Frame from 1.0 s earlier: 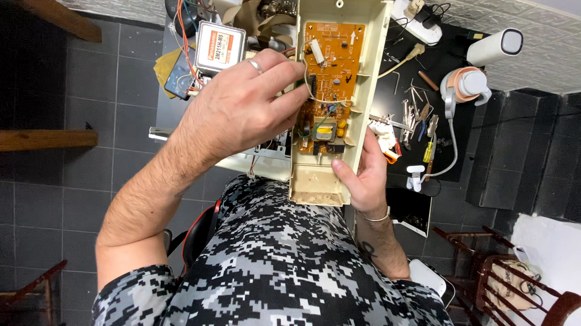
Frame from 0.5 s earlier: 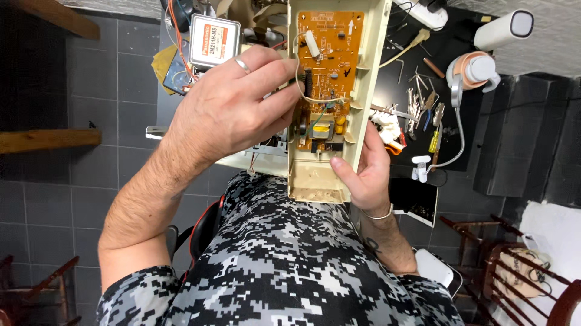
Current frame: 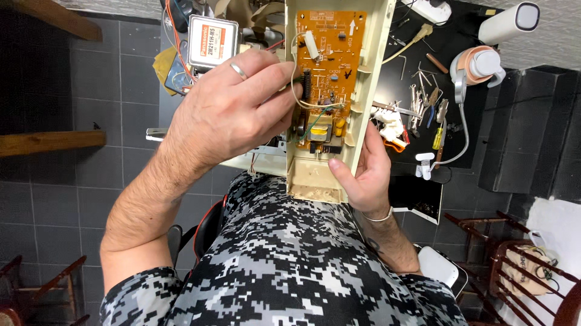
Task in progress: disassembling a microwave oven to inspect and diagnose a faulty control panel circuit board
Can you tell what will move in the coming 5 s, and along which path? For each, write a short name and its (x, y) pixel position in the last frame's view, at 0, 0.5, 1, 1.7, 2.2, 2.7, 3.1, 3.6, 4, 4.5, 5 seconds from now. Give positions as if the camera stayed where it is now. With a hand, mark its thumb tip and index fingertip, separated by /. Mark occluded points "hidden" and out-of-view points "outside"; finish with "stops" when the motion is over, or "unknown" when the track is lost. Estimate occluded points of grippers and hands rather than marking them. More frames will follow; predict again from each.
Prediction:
cream wire with white connector: (293, 88) (290, 89) (290, 88) (301, 85) (300, 84) (302, 82) (305, 83) (307, 84) (302, 84) (300, 83) (309, 82)
left hand: (297, 95)/(294, 87) (294, 95)/(289, 91) (296, 95)/(290, 92) (292, 89)/(293, 76) (293, 88)/(294, 73) (295, 89)/(295, 68) (297, 91)/(297, 62) (298, 88)/(298, 60) (301, 91)/(298, 62) (298, 92)/(301, 59) (300, 97)/(299, 53)

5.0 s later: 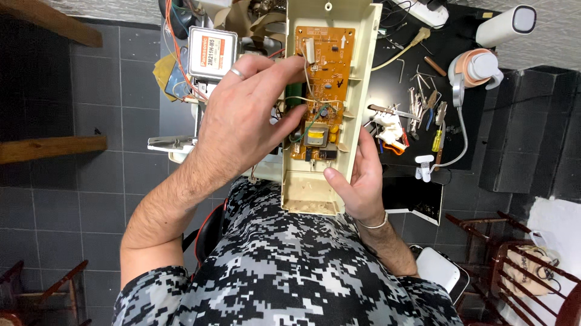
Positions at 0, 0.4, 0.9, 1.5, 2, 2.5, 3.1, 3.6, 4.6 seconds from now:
cream control panel with orange circuit board: (324, 104) (324, 107) (316, 104) (318, 111) (330, 107) (327, 107) (324, 108) (359, 83) (352, 88)
cream wire with white connector: (310, 88) (297, 98) (288, 95) (285, 102) (300, 93) (289, 96) (273, 104) (321, 141) (295, 82)
left hand: (301, 104)/(300, 62) (298, 111)/(296, 79) (299, 108)/(291, 79) (262, 91)/(236, 73) (254, 90)/(265, 79) (298, 105)/(297, 85) (280, 93)/(283, 82) (306, 160)/(315, 146) (277, 99)/(282, 80)
right hand: (328, 169)/(353, 123) (327, 176)/(353, 125) (322, 173)/(351, 123) (326, 175)/(344, 127) (333, 170)/(353, 123) (325, 175)/(358, 128) (330, 172)/(350, 122) (353, 150)/(370, 110) (348, 153)/(368, 114)

